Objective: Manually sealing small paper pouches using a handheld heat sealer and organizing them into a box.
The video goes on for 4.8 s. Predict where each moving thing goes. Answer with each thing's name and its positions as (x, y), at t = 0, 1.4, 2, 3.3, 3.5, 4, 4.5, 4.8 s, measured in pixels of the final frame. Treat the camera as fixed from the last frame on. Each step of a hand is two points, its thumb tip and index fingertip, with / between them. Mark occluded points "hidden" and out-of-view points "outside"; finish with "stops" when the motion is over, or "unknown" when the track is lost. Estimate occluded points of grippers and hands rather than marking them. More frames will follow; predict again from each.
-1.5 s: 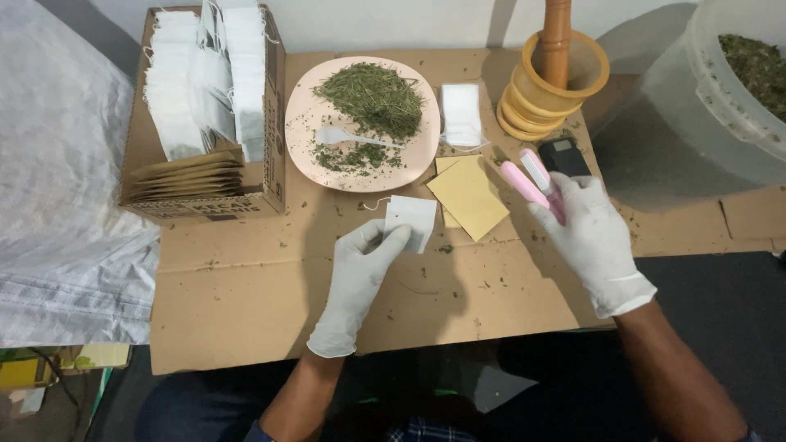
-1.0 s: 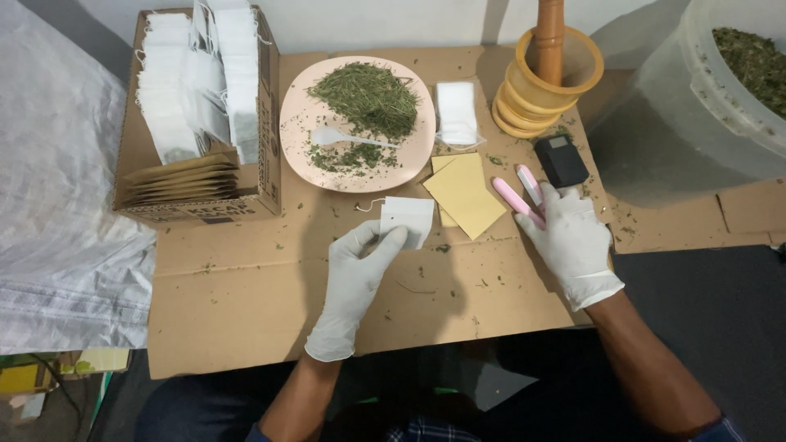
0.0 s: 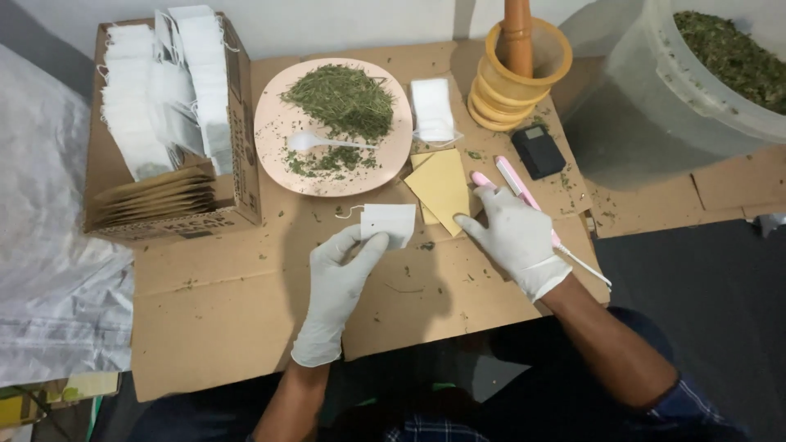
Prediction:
white tea bag with string: (388, 225) (407, 250) (407, 245) (429, 244) (428, 244) (426, 243) hidden hidden
brown kraft paper pouch: (438, 189) (420, 254) (409, 255) (393, 220) (390, 203) (402, 198) (402, 197) (411, 198)
left hand: (389, 236)/(388, 232) (402, 263)/(405, 260) (402, 257)/(407, 253) (367, 222)/(370, 204) (404, 225)/(372, 169) (409, 203)/(411, 168) stops
right hand: (459, 224)/(477, 197) (433, 226)/(430, 193) (421, 249)/(404, 200) (412, 228)/(416, 228) (414, 218)/(425, 212) (414, 215)/(419, 221) (421, 213)/(421, 202) (419, 213)/(420, 201)

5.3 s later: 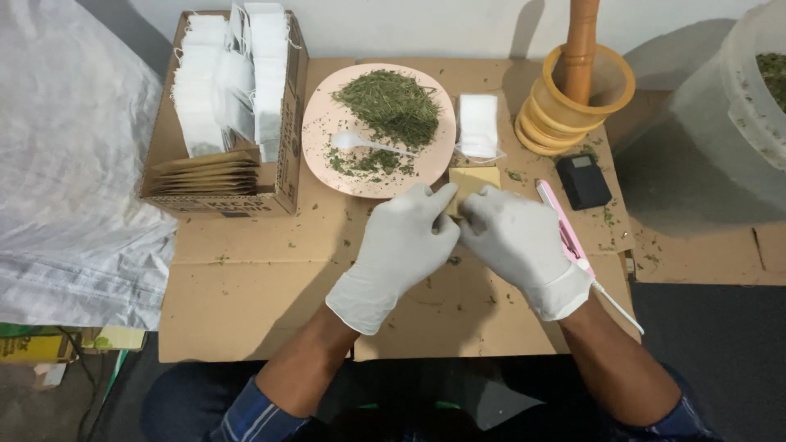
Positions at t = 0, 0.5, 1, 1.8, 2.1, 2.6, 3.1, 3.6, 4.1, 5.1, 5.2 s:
white tea bag with string: hidden hidden hidden hidden (477, 207) (482, 221) (473, 212) (453, 195) (446, 206) (441, 215) (440, 213)
brown kraft paper pouch: (452, 211) (445, 233) (440, 236) (446, 250) (417, 230) (430, 243) (433, 243) (425, 228) (417, 222) stops
left hand: (443, 220)/(454, 185) (460, 261)/(464, 172) (420, 258)/(454, 188) (444, 277)/(461, 213) (433, 260)/(421, 190) (452, 278)/(436, 201) (459, 281)/(433, 196) (459, 258)/(415, 182) (448, 249)/(404, 178) (429, 247)/(405, 184) (428, 243)/(404, 180)
right hand: (454, 226)/(474, 221) (462, 239)/(441, 241) (458, 238)/(465, 235) (445, 251)/(434, 226) (494, 196)/(480, 188) (493, 195)/(481, 194) (468, 221)/(469, 194) (449, 217)/(447, 191) (449, 212)/(444, 177) (439, 228)/(438, 215) (442, 227)/(439, 214)

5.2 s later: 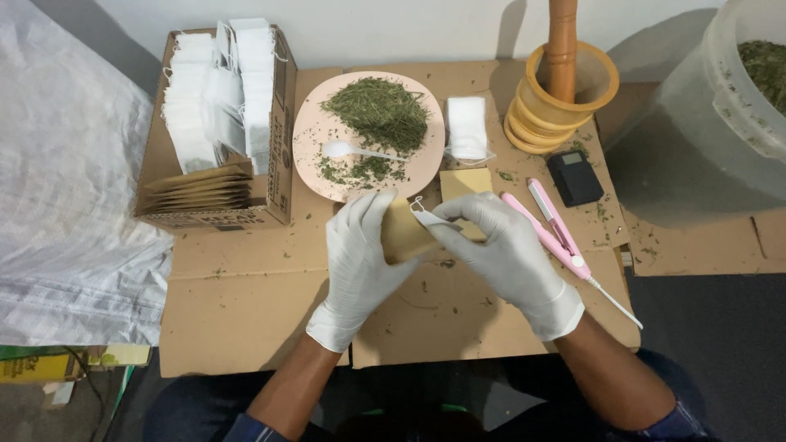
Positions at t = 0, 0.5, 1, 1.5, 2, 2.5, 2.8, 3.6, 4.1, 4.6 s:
brown kraft paper pouch: (405, 232) (410, 236) (405, 234) (402, 231) (411, 230) (415, 224) (411, 210) (415, 234) (391, 215) (404, 214)
left hand: (421, 248)/(393, 187) (417, 250)/(403, 191) (407, 249)/(398, 190) (404, 246)/(403, 194) (413, 241)/(412, 197) (414, 236)/(415, 188) (360, 207)/(363, 187) (379, 229)/(370, 194) (355, 218)/(359, 198) (385, 223)/(388, 199)
right hand: (431, 232)/(428, 219) (423, 225)/(412, 194) (432, 232)/(422, 216) (420, 241)/(409, 223) (397, 254)/(394, 237) (398, 246)/(397, 224) (414, 238)/(409, 211) (413, 277)/(385, 243) (432, 247)/(420, 216) (439, 230)/(449, 203)

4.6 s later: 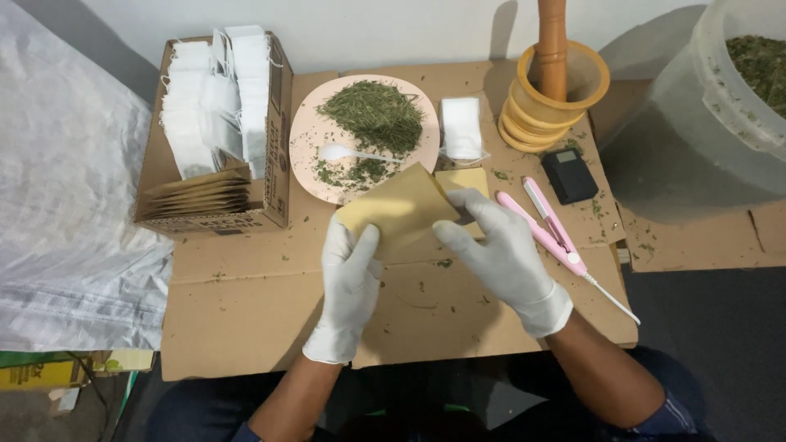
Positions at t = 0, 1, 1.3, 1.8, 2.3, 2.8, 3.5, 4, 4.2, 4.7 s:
pink handheld heat sealer: (548, 231) (548, 231) (548, 231) (548, 231) (548, 231) (541, 223) (479, 256) (461, 263) stops
brown kraft paper pouch: (395, 211) (412, 261) (415, 273) (409, 274) (414, 261) (400, 258) (417, 269) (426, 277) stops
left hand: (377, 221)/(379, 197) (403, 239)/(409, 247) (397, 239)/(402, 236) (393, 241)/(398, 233) (423, 265)/(429, 253) (384, 250)/(401, 237) (396, 267)/(422, 258) (398, 270)/(424, 258) (399, 271)/(423, 259) (401, 280)/(421, 251)
right hand: (429, 226)/(440, 199) (425, 240)/(425, 215) (419, 255)/(421, 250) (417, 251)/(412, 233) (467, 223)/(473, 213) (521, 245)/(555, 212) (474, 282)/(438, 223) (456, 284)/(444, 235) (454, 282)/(441, 236) (453, 274)/(443, 242)

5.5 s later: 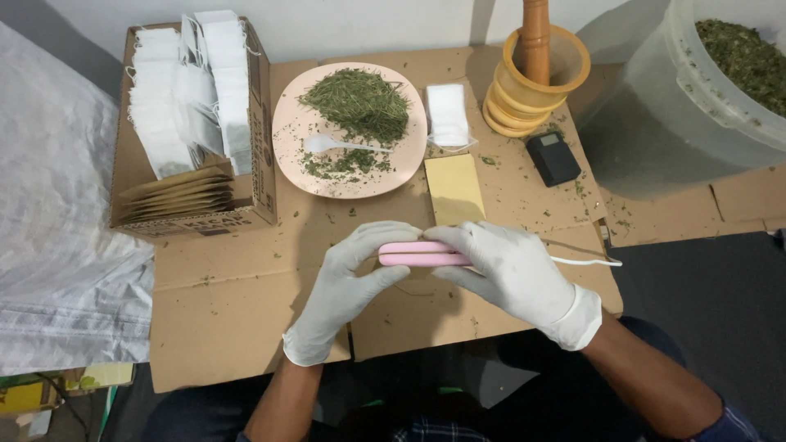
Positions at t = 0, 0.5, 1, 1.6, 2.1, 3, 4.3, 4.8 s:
pink handheld heat sealer: (440, 254) (444, 254) (439, 251) (430, 250) (424, 251) (441, 219) (446, 219) (448, 230)
brown kraft paper pouch: (418, 275) (421, 279) (419, 274) (414, 272) (413, 273) (410, 250) (405, 230) (404, 225)
left hand: (415, 269)/(416, 233) (415, 272)/(417, 237) (409, 267)/(414, 233) (404, 262)/(407, 232) (403, 263)/(404, 234) (391, 236)/(403, 220) (397, 257)/(388, 202) (393, 255)/(389, 207)
right hand: (437, 268)/(431, 237) (445, 264)/(436, 238) (441, 259)/(432, 234) (431, 256)/(420, 225) (427, 258)/(419, 230) (442, 231)/(437, 209) (449, 233)/(441, 209) (455, 240)/(442, 225)

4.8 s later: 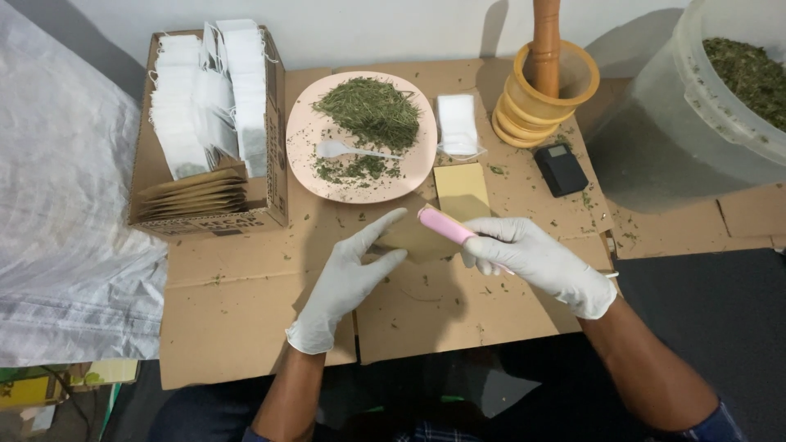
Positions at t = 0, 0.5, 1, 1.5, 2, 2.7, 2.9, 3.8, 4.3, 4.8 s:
pink handheld heat sealer: (461, 235) (460, 233) (460, 220) (458, 220) (456, 233) (530, 187) (522, 199) (531, 215) stops
brown kraft paper pouch: (415, 230) (416, 229) (420, 235) (422, 247) (419, 259) (402, 236) (399, 231) (382, 210) (386, 212) (381, 231)
left hand: (404, 258)/(401, 211) (404, 261)/(401, 216) (411, 257)/(408, 220) (398, 239)/(410, 222) (398, 241)/(409, 226) (380, 221)/(389, 210) (373, 219)/(384, 208) (351, 211)/(372, 191) (353, 219)/(368, 202) (371, 228)/(374, 217)
right hand: (465, 245)/(453, 231) (465, 242)/(450, 229) (467, 231)/(456, 226) (455, 232)/(451, 215) (452, 248)/(445, 217) (514, 202)/(534, 173) (508, 214)/(535, 181) (437, 219)/(431, 210) (423, 222)/(423, 218) (394, 233)/(389, 223)

